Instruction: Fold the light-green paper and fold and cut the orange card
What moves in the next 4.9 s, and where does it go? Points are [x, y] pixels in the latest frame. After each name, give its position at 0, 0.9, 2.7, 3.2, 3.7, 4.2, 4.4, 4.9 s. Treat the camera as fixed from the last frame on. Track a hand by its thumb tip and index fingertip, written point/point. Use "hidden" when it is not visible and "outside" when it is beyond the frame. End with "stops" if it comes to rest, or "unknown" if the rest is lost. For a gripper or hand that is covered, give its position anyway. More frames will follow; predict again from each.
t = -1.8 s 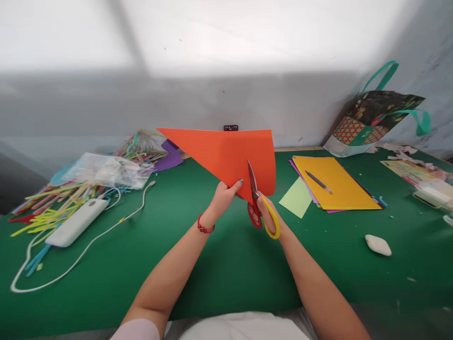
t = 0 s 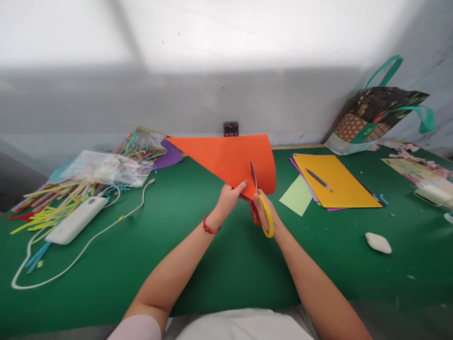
large orange card: [227, 161] [227, 162] [229, 158] [235, 161] stops
left hand: [249, 182]/[248, 184] [250, 182]/[248, 186] [238, 171]/[237, 173] [245, 178]/[244, 173] [247, 179]/[246, 175] stops
right hand: [253, 192]/[250, 200] [252, 192]/[252, 202] [255, 193]/[252, 200] [258, 189]/[251, 190] [256, 189]/[255, 193] stops

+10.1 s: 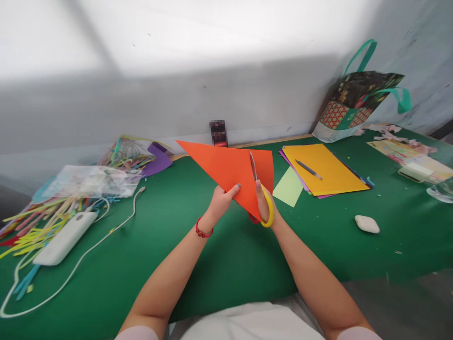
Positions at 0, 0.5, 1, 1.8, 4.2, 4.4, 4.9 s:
large orange card: [229, 170] [230, 170] [234, 172] [216, 192] stops
red and yellow scissors: [258, 187] [260, 186] [262, 185] [244, 196] hidden hidden hidden
left hand: [241, 185]/[241, 181] [241, 185]/[241, 181] [244, 188]/[243, 182] [233, 206]/[230, 204] stops

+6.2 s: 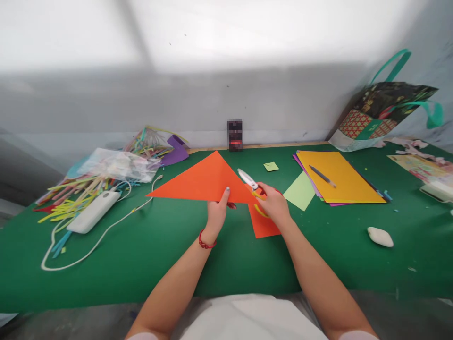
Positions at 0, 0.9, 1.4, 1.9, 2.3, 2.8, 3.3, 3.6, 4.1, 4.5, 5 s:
large orange card: [209, 181] [206, 182] [225, 186] [233, 189] [228, 186] [235, 188] [246, 194] [247, 195] [244, 192] [249, 199] [250, 178]
red and yellow scissors: [255, 188] [279, 182] [278, 183] [287, 186] stops
orange card strip: [263, 213] [263, 213] [263, 213] [263, 213] [261, 195] [300, 176] stops
left hand: [231, 188]/[232, 198] [227, 187]/[228, 198] [234, 191]/[236, 187] [237, 193]/[242, 190] [238, 193]/[240, 189] [248, 198]/[245, 204] [256, 208]/[250, 211] [255, 208]/[250, 210] [254, 205]/[249, 207] [258, 212]/[255, 211] [248, 203]/[236, 184]
right hand: [256, 197]/[255, 187] [280, 186]/[282, 182] [285, 179]/[283, 180] [268, 189]/[270, 186] [266, 186]/[274, 189] [280, 173]/[274, 180] [262, 182]/[265, 188] [264, 180]/[269, 191] [271, 179]/[276, 177] [262, 183]/[261, 188] [267, 177]/[263, 173]

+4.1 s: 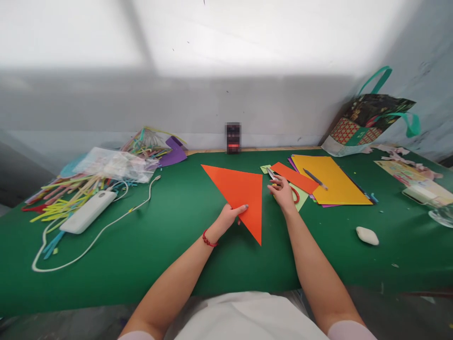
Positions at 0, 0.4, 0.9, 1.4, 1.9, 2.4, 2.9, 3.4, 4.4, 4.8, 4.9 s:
large orange card: [241, 193] [246, 199] [247, 180] [248, 181] [249, 181] [250, 182] [246, 183] [237, 177] [230, 179] [238, 189] [237, 187]
left hand: [251, 206]/[247, 207] [255, 212]/[252, 211] [245, 204]/[234, 186] [251, 209]/[231, 182] [248, 204]/[231, 183] [248, 204]/[235, 185] [231, 188]/[238, 185] [225, 186]/[227, 182] [218, 187]/[221, 187] stops
right hand: [267, 181]/[271, 179] [259, 184]/[258, 190] [263, 179]/[259, 175] [261, 181]/[259, 171] [258, 183]/[263, 167] [257, 185]/[263, 166] [262, 184]/[262, 174] [257, 187]/[255, 184] [268, 189]/[267, 168] [257, 192]/[252, 192] [256, 194]/[251, 192]

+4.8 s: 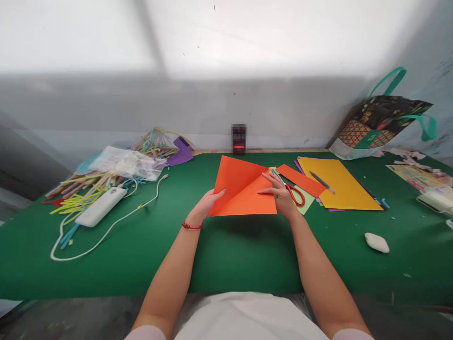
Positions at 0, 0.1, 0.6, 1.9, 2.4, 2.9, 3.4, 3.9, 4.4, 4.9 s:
large orange card: [243, 189] [242, 187] [241, 182] [242, 180] [245, 201] [242, 190] [236, 196] [240, 195] [243, 189] [238, 209]
left hand: [227, 189]/[231, 188] [225, 187]/[229, 186] [222, 187]/[228, 182] [226, 191]/[232, 186] [221, 192]/[224, 189] [219, 192]/[221, 183] [215, 195]/[216, 188] [222, 203]/[226, 190] [223, 195]/[225, 182] [223, 205]/[222, 202]
right hand: [262, 193]/[257, 193] [261, 194]/[256, 192] [260, 197]/[254, 193] [263, 193]/[261, 193] [268, 201]/[267, 202] [272, 194]/[270, 196] [261, 203]/[255, 198] [261, 201]/[261, 204] [263, 197]/[260, 196] [254, 215]/[246, 216]

